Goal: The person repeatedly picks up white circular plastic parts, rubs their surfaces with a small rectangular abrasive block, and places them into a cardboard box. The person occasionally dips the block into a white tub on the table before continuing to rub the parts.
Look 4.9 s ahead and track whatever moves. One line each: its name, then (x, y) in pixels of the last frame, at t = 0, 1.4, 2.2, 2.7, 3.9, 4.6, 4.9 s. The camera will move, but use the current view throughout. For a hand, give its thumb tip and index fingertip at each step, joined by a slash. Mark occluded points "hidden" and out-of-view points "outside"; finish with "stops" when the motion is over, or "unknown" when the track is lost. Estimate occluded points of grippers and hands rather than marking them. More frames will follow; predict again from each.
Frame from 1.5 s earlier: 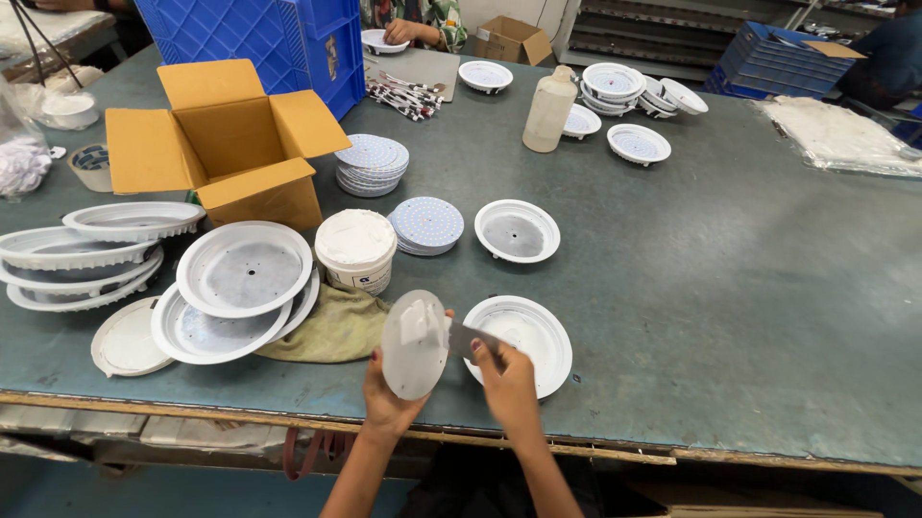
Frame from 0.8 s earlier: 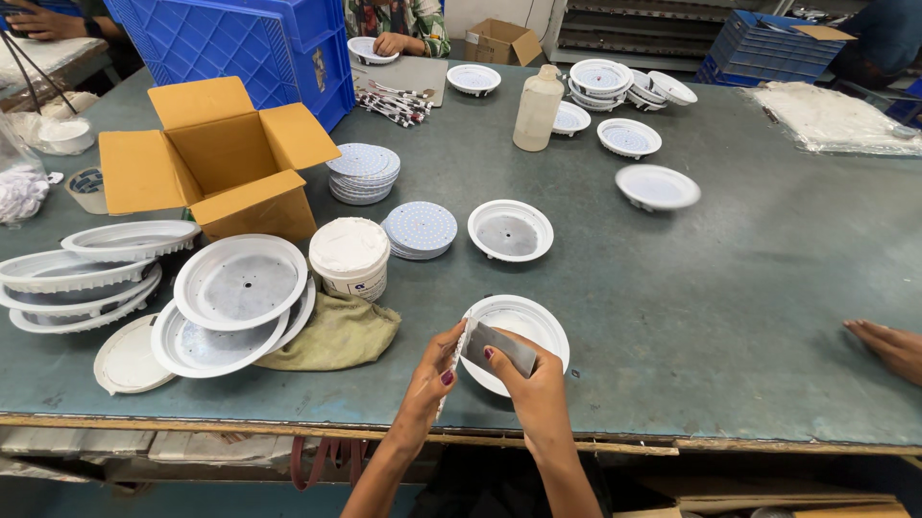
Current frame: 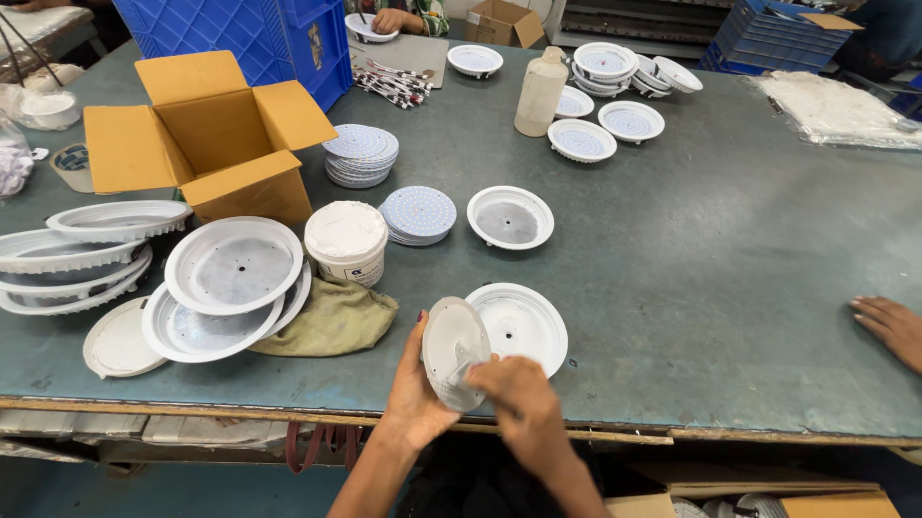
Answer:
round LED board disc: (455, 353) (486, 344) (473, 343) (476, 348) (468, 350) (517, 338) (537, 338)
small grey rectangular scraper: (483, 380) (520, 399) (506, 377) (490, 398) (515, 431) (803, 498) outside
white round lamp housing: (516, 331) (516, 331) (516, 331) (516, 331) (516, 331) (514, 338) (536, 336)
left hand: (418, 317)/(475, 322) (497, 372)/(478, 303) (462, 358)/(467, 303) (442, 339)/(488, 329) (402, 330)/(479, 313) (503, 341)/(472, 295) (478, 331)/(470, 318)
right hand: (492, 387)/(475, 367) (505, 398)/(501, 389) (498, 372)/(496, 360) (479, 390)/(474, 358) (518, 425)/(505, 397) (786, 494)/(800, 480) outside

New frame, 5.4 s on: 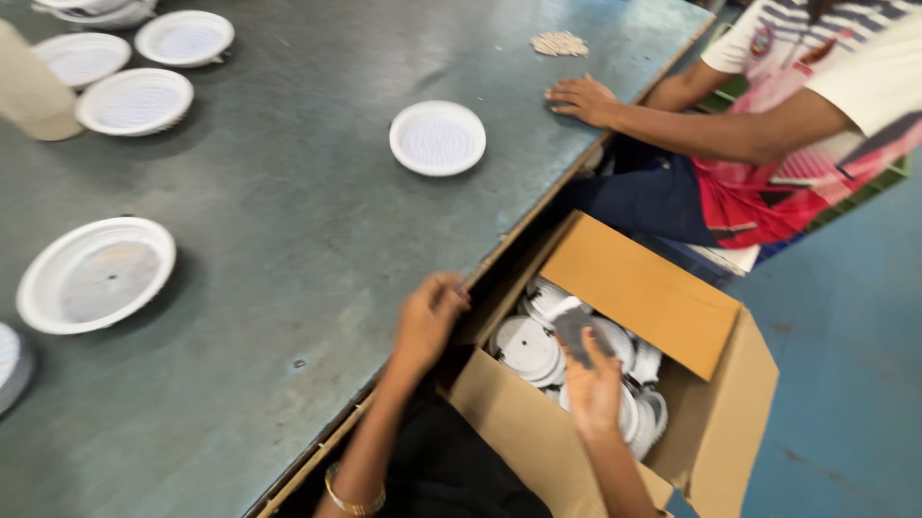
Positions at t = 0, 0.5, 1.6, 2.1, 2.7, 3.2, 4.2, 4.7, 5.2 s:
small grey rectangular scraper: (576, 331) (404, 370) (109, 508) outside (316, 366) (325, 355) (324, 360) (325, 362) (330, 369)
white round lamp housing: hidden hidden (472, 337) (275, 409) (247, 424) (277, 410) (278, 412) (275, 420) (280, 423)
left hand: (451, 297)/(454, 283) (412, 390)/(416, 385) (132, 514)/(144, 506) outside (224, 472)/(207, 458) (267, 389)/(212, 359) (229, 408)/(210, 377) (219, 424)/(210, 381) (208, 410)/(219, 393)
right hand: (585, 336)/(583, 325) (538, 370)/(530, 360) (516, 310)/(520, 309) (297, 354)/(304, 332) (317, 368)/(307, 366) (324, 354)/(320, 347) (322, 358)/(318, 356) (323, 361)/(319, 360) (327, 372)/(325, 367)

